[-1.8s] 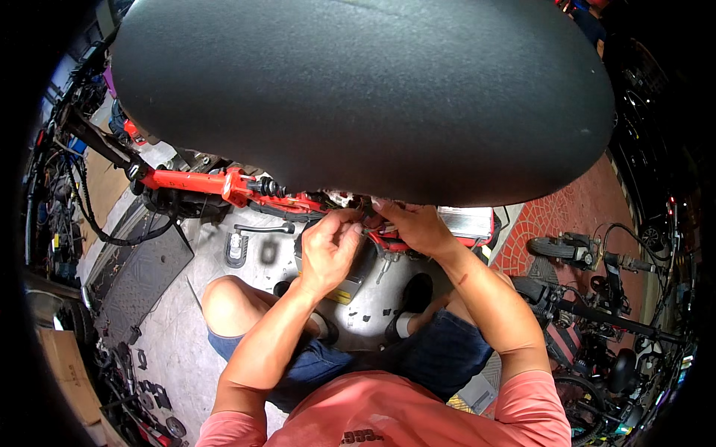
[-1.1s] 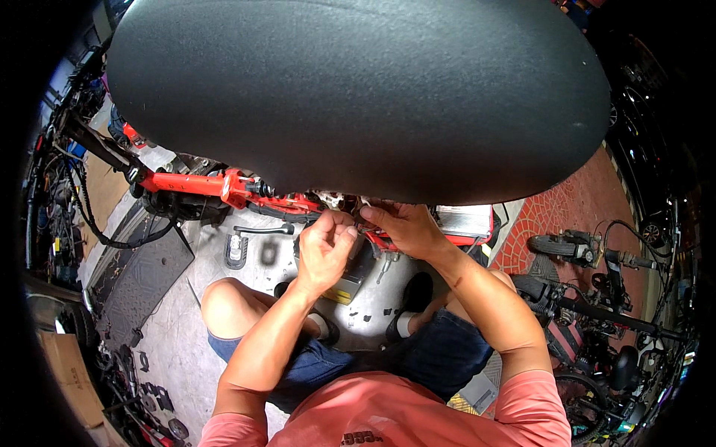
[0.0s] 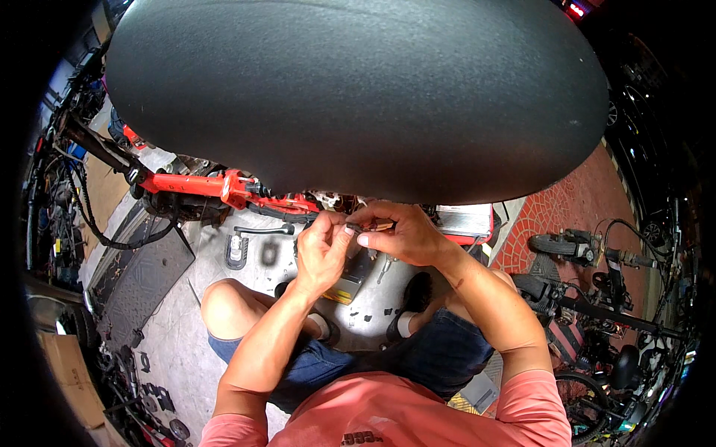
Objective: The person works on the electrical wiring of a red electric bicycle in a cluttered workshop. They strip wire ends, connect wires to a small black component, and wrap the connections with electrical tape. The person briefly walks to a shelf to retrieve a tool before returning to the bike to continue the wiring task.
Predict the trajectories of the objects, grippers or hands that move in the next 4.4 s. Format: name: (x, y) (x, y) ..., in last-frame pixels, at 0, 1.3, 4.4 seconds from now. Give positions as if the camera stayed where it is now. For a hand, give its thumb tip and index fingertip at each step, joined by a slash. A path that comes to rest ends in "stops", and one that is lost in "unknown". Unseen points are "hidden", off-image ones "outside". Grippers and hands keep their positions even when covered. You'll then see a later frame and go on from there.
left hand: (351, 226)/(345, 224) (333, 252)/(326, 226) (218, 322)/(226, 319)
right hand: (366, 237)/(351, 224) (454, 261)/(463, 228) (146, 274)/(156, 265)

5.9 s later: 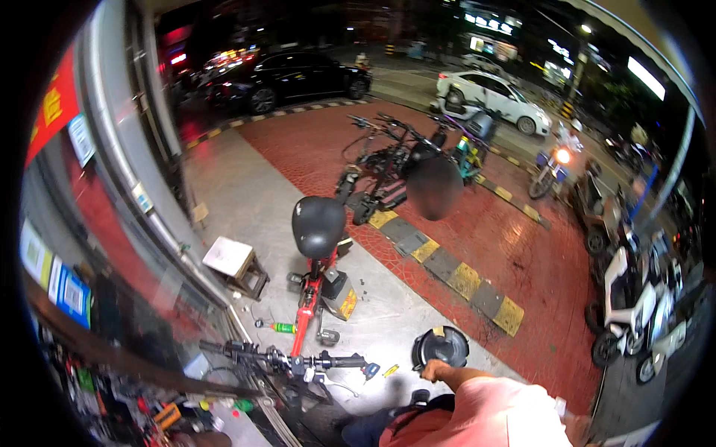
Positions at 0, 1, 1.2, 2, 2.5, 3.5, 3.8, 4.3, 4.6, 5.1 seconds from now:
left hand: (320, 399)/(322, 402) (363, 418)/(361, 420) (371, 421)/(369, 423) (372, 425)/(369, 427) (352, 431)/(351, 435) outside outside outside outside unknown
right hand: (422, 376)/(426, 377) (585, 181)/(596, 142) (604, 144)/(615, 115) outside (436, 439)/(442, 435) (337, 441)/(340, 439) outside outside unknown

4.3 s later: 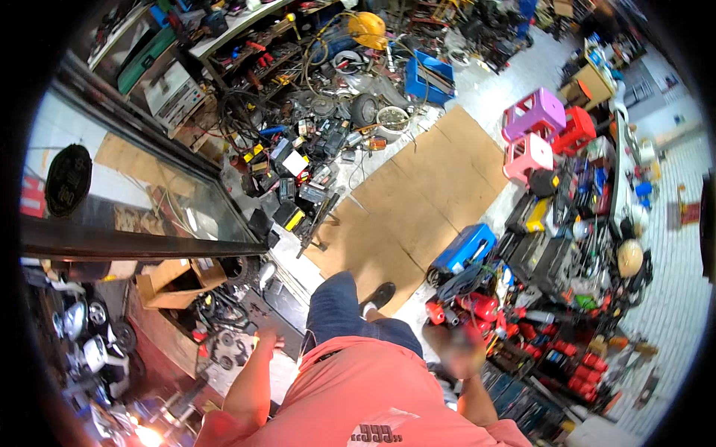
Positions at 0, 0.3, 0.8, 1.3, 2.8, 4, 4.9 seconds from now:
small black throttle-like component with cable: hidden hidden hidden hidden (324, 128) (279, 418) outside
left hand: (276, 329)/(280, 331) (309, 347)/(313, 348) (290, 248)/(296, 251) (383, 318)/(393, 319) (286, 196)/(289, 186) outside/(264, 445) outside
right hand: (460, 348)/(457, 346) (503, 246)/(501, 245) (453, 213)/(456, 214) (361, 151)/(364, 148) (328, 137)/(310, 136) (272, 392)/(271, 387) outside

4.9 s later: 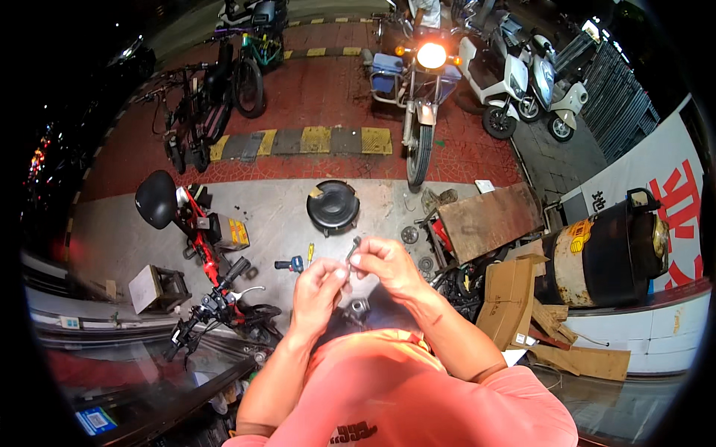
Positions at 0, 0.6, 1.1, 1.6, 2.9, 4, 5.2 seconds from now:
small black throttle-like component with cable: (357, 310) (325, 124) (319, 98) (255, 90) (176, 104) (163, 138) (169, 156)
left hand: (341, 271)/(344, 276) (323, 136)/(324, 141) (304, 94)/(305, 94) (247, 89)/(248, 90) (168, 113)/(171, 111) (157, 147)/(158, 147) (170, 160)/(170, 161)
right hand: (353, 256)/(354, 262) (334, 133)/(334, 138) (311, 90)/(312, 93) (256, 87)/(256, 87) (171, 106)/(171, 107) (156, 147)/(158, 147) (166, 161)/(166, 161)

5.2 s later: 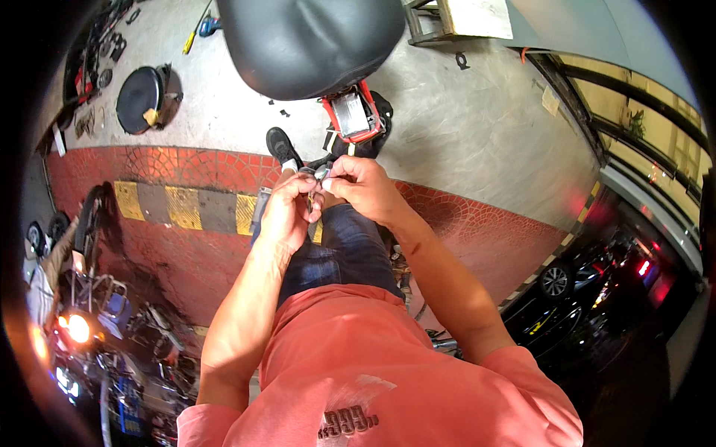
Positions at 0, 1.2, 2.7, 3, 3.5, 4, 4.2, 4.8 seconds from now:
small black throttle-like component with cable: (314, 194) (257, 153) (265, 96) (271, 95) (265, 94) (266, 95) (267, 95) (259, 98)
left hand: (307, 181)/(312, 181) (277, 151)/(282, 156) (286, 89)/(293, 88) (287, 90)/(294, 90) (286, 90)/(293, 91) (285, 95)/(292, 91) stops
right hand: (327, 184)/(329, 185) (340, 87)/(345, 83) (295, 71)/(293, 71) (295, 74)/(295, 71) (295, 78)/(294, 76) (292, 79)/(293, 77) (291, 81)/(293, 78) (290, 84)/(292, 81)

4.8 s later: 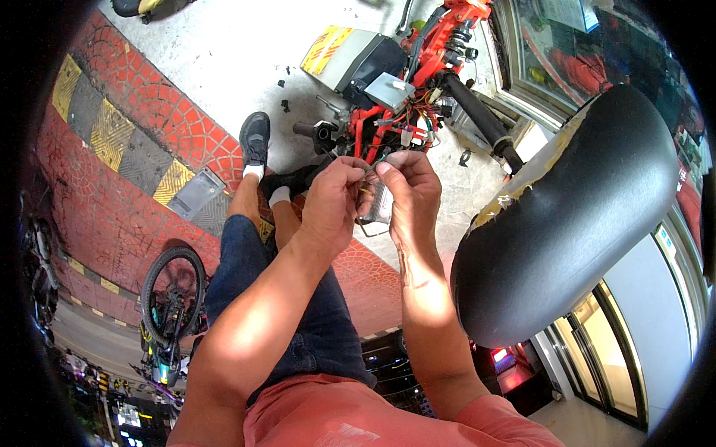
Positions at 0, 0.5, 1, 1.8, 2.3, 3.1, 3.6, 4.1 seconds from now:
small black throttle-like component with cable: (323, 134) (321, 149) (257, 228) (350, 432) (361, 445) outside outside (352, 444)
left hand: (355, 169)/(364, 166) (339, 179)/(348, 174) (302, 265)/(308, 263) (342, 426)/(343, 426) (362, 445)/(362, 442) outside outside outside/(356, 441)
right hand: (385, 166)/(391, 163) (370, 175)/(378, 173) (329, 257)/(341, 228) (369, 442)/(370, 428) outside/(380, 442) outside/(396, 446) outside/(384, 445) (380, 446)/(384, 438)

